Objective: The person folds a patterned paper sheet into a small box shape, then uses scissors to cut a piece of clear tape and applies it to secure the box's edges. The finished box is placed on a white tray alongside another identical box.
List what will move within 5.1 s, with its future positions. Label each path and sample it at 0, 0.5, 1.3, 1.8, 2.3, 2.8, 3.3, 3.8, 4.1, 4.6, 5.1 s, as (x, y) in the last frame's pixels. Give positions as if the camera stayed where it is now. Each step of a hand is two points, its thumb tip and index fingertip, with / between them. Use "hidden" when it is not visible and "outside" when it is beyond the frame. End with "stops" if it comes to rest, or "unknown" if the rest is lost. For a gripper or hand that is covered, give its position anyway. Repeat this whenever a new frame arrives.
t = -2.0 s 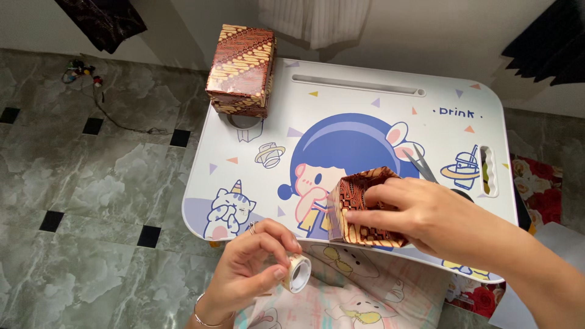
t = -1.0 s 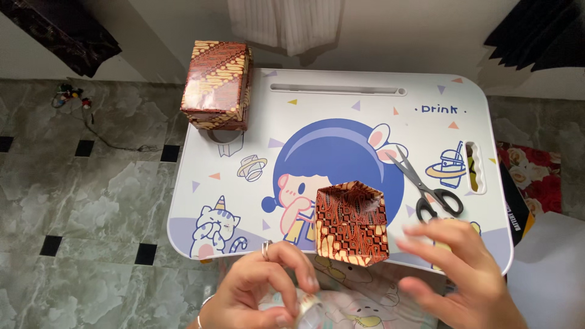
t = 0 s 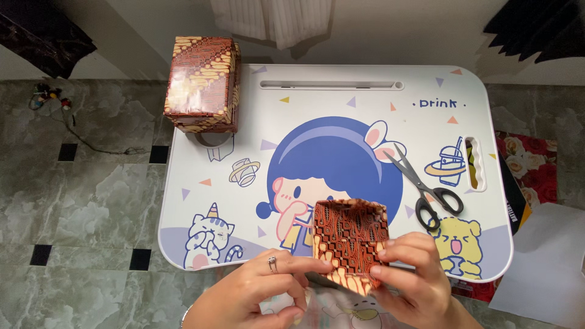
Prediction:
partly wrapped batik paper box with open flap: (350, 242) (349, 226) (344, 227) (343, 222) (340, 220) (343, 216) (343, 213) (338, 210) (344, 203) stops
small roll of clear tape: (302, 300) (302, 298) (302, 307) (302, 313) (319, 320) (338, 298) (351, 292) (407, 262) (392, 214) (361, 208) (360, 208)
left hand: (298, 316)/(290, 310) (301, 312)/(293, 307) (308, 326)/(302, 320) (317, 328)/(314, 320) (318, 312)/(315, 309) (339, 285)/(337, 278) (344, 287)/(335, 244) (360, 289)/(336, 227) (337, 257)/(347, 228) (338, 253)/(347, 233) (340, 256)/(349, 234)
right hand: (369, 283)/(376, 267) (363, 267)/(364, 251) (354, 241)/(372, 224) (356, 238)/(370, 230) (356, 256)/(344, 218) outside/(364, 272) (367, 285)/(358, 264) (425, 260)/(425, 243) (412, 220)/(409, 211) (381, 211)/(365, 204) (387, 214)/(366, 206)

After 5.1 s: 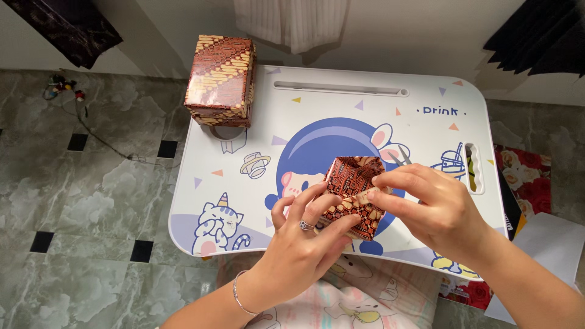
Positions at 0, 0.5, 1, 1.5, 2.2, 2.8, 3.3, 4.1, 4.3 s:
small roll of clear tape: (367, 196) (366, 195) (365, 192) (375, 188) (379, 182) (382, 182) (384, 177) stops
left hand: (345, 242)/(355, 220) (345, 245)/(357, 218) (348, 245)/(353, 219) (336, 228)/(357, 207) (350, 231)/(362, 194) (352, 233)/(364, 199) (348, 237)/(362, 197) (351, 244)/(358, 200) (350, 242)/(364, 195)
right hand: (392, 204)/(373, 194) (388, 211)/(368, 196) (384, 202)/(370, 185) (386, 187)/(393, 172) (389, 175)/(396, 170) (389, 179)/(397, 165) (389, 172)/(409, 148) (389, 170)/(396, 157) (392, 167)/(399, 155)

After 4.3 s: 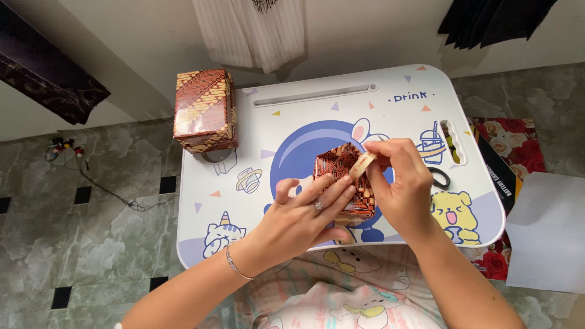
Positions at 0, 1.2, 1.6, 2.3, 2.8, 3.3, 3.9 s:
partly wrapped batik paper box with open flap: (345, 186) (353, 189) (354, 196) (350, 192) stops
left hand: (347, 235)/(349, 188) (357, 236)/(354, 191) (364, 193)/(352, 171) (366, 187)/(353, 172) (365, 185)/(361, 167) (365, 180)/(364, 165) (366, 178)/(362, 169)
right hand: (369, 157)/(371, 145) (373, 157)/(377, 148) (365, 164)/(372, 157) (384, 182)/(385, 174) (356, 208)/(358, 186) (384, 200)/(384, 176) (416, 195)/(420, 169)

